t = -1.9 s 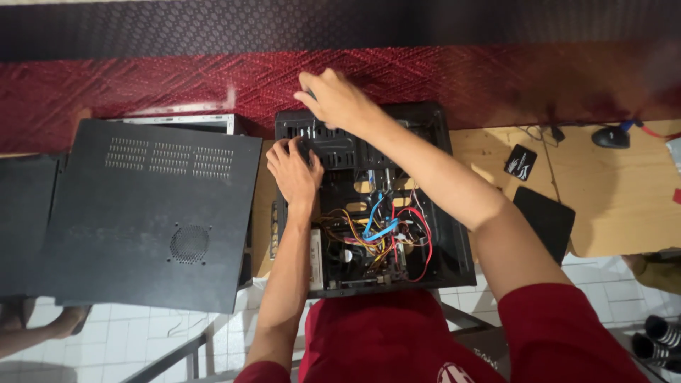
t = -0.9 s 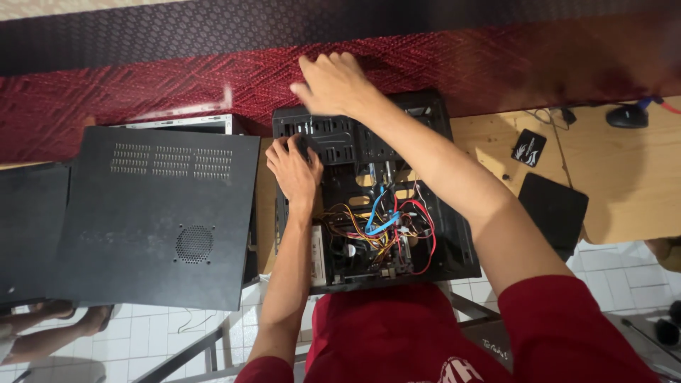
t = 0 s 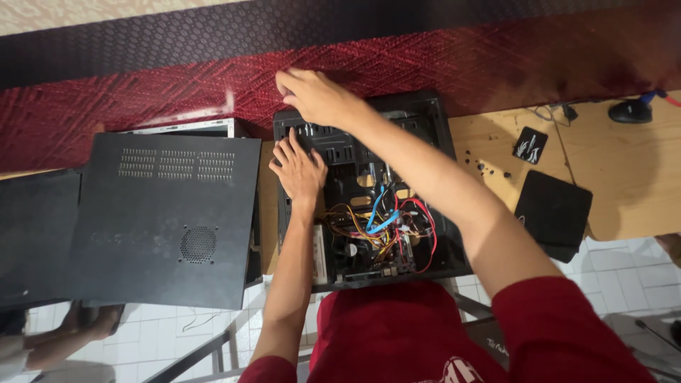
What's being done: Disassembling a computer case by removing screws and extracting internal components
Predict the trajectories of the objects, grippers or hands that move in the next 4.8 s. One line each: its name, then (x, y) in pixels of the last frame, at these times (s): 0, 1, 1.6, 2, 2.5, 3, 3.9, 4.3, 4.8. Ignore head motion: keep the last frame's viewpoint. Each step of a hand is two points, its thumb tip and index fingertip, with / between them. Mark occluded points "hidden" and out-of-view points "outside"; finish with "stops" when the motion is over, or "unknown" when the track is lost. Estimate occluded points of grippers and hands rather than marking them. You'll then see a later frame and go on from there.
dark-handled screwdriver: hidden hidden hidden hidden hidden (305, 85) (329, 118) (338, 130) (473, 134)
left hand: (313, 152)/(290, 130) (316, 150)/(293, 136) (318, 151)/(303, 147) (317, 150)/(302, 142) (317, 152)/(302, 138) (316, 153)/(301, 130) (319, 165)/(304, 146) (317, 156)/(301, 132) (316, 155)/(303, 126)
right hand: (287, 100)/(284, 97) (297, 129)/(262, 102) (279, 124)/(258, 104) (294, 121)/(252, 83) (293, 113)/(273, 85) (303, 92)/(295, 81) (299, 134)/(286, 125) (332, 128)/(335, 126) (489, 155)/(465, 151)

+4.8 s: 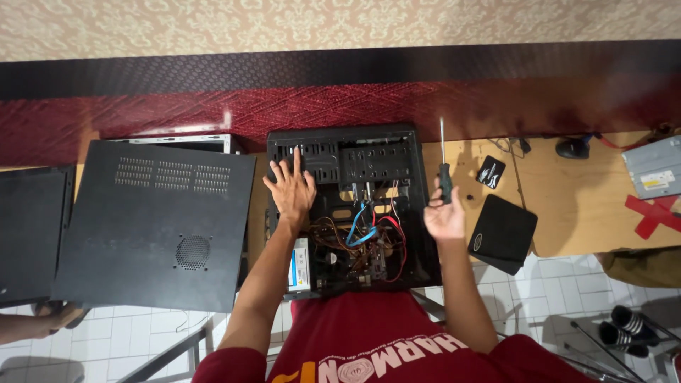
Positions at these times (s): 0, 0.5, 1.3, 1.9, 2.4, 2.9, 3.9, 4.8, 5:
dark-handled screwdriver: (444, 166) (433, 204) hidden hidden hidden hidden hidden hidden hidden
black mouse pad: (502, 234) (502, 234) (511, 229) (540, 209) (397, 170) (367, 198) (359, 219) (356, 225) (355, 220)
left hand: (307, 175)/(297, 148) (309, 176)/(300, 148) (312, 175)/(303, 148) (318, 177)/(301, 149) (379, 182)/(354, 174) (350, 216)/(347, 213) (325, 219)/(324, 193) (358, 210)/(343, 214) (355, 217)/(351, 217)
right hand: (455, 185)/(436, 179) (436, 202)/(434, 207) (467, 227)/(499, 227) (548, 230)/(550, 226) (431, 182)/(441, 180) (394, 212)/(409, 178) (369, 212)/(371, 198) (345, 221)/(348, 210) (347, 217)/(351, 208)

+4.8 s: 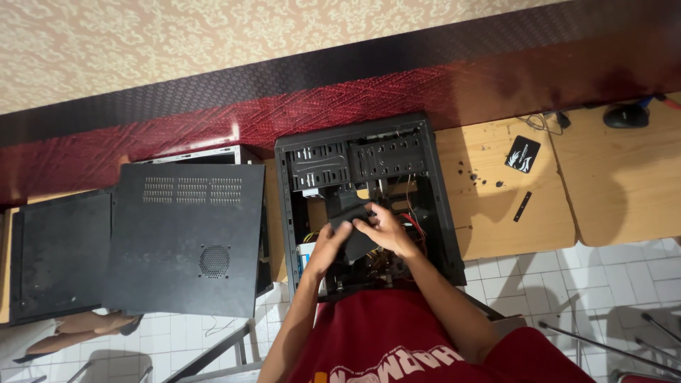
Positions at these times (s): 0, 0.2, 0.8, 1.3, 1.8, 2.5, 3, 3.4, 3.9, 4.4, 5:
black mouse pad: (354, 232) (353, 225) (361, 221) (359, 220) (370, 206) (378, 160) (373, 152) (378, 151) (369, 151) (375, 147) (380, 147)
left hand: (359, 214)/(350, 217) (361, 221)/(358, 220) (360, 219)/(350, 210) (351, 217)/(345, 204) (358, 204)/(350, 195) (321, 167)/(316, 155) (322, 173)/(315, 158) stops
right hand: (352, 224)/(357, 212) (355, 220)/(359, 209) (358, 220)/(352, 213) (354, 236)/(356, 206) (368, 208)/(375, 208) (376, 164)/(382, 162) (379, 146)/(376, 149) (380, 144)/(383, 147) (370, 144)/(378, 136) (377, 137)/(386, 133) (378, 142)/(384, 137)

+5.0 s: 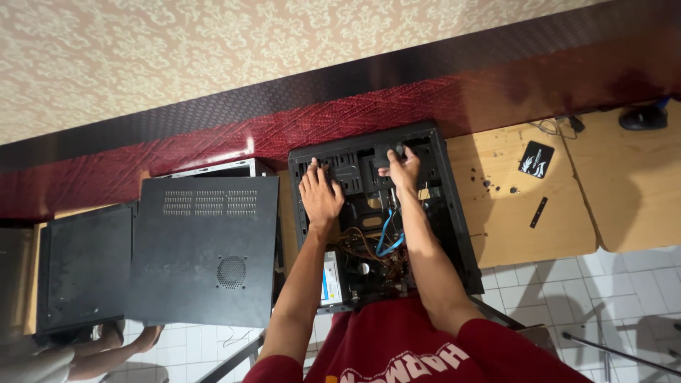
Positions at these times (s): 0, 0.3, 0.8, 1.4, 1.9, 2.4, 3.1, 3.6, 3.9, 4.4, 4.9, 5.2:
black mouse pad: (392, 155) (406, 150) (380, 158) (408, 149) (398, 154) (386, 158) (385, 175) (385, 214) (377, 217) (378, 221) (373, 218) (372, 214)
left hand: (334, 183)/(326, 169) (334, 183)/(326, 168) (335, 183)/(327, 169) (334, 183)/(325, 169) (334, 184)/(324, 168) (334, 184)/(324, 168) (337, 184)/(327, 168) (376, 189)/(381, 193) (355, 192)/(363, 209) (370, 194)/(376, 203) (366, 190)/(379, 187) (352, 185)/(357, 179)
right hand: (390, 150)/(396, 146) (410, 145)/(414, 142) (385, 149)/(384, 148) (419, 144)/(423, 144) (402, 149)/(408, 144) (389, 154)/(391, 151) (398, 173)/(396, 172) (389, 205)/(385, 203) (379, 218)/(383, 210) (377, 226)/(378, 208) (370, 220)/(375, 188) (372, 219)/(369, 206)

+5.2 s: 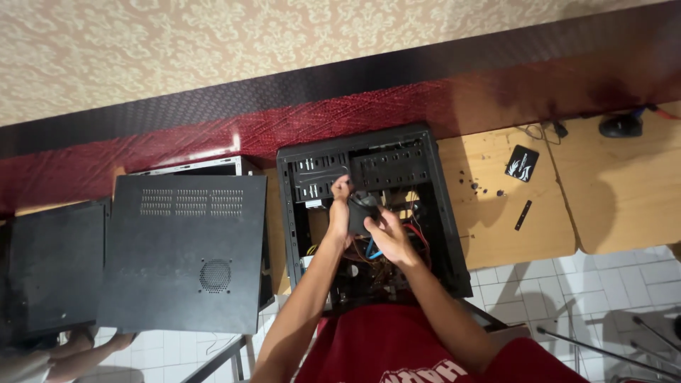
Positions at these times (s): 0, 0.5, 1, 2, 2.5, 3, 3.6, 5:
black mouse pad: (363, 213) (359, 201) (391, 137) (389, 133) (416, 124) (400, 139) (336, 149) (439, 140)
left hand: (343, 183)/(348, 176) (323, 187)/(325, 181) (302, 194)/(291, 185) stops
right hand: (363, 218)/(360, 204) (358, 209)/(362, 191) (385, 144)/(388, 132) (386, 140)/(392, 122) (410, 130)/(419, 116) (397, 146)/(403, 132) (334, 157)/(335, 142) (436, 146)/(446, 131)

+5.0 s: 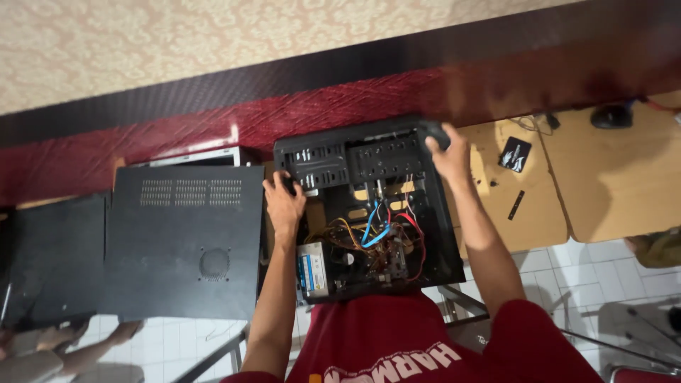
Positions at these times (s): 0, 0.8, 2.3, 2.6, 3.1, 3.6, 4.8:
black mouse pad: (433, 134) (458, 239) (269, 144) (316, 134) (472, 130) (504, 222) (482, 202)
left hand: (295, 185)/(287, 177) (291, 186)/(288, 183) (268, 190)/(268, 187) (274, 190)/(273, 186) (281, 191)/(275, 186) (287, 189)/(280, 183) (298, 189)/(287, 181)
right hand: (430, 139)/(440, 125) (451, 236)/(465, 226) (270, 152)/(264, 141) (317, 141)/(312, 128) (461, 133)/(477, 123) (480, 220)/(505, 214) (435, 180)/(430, 178)

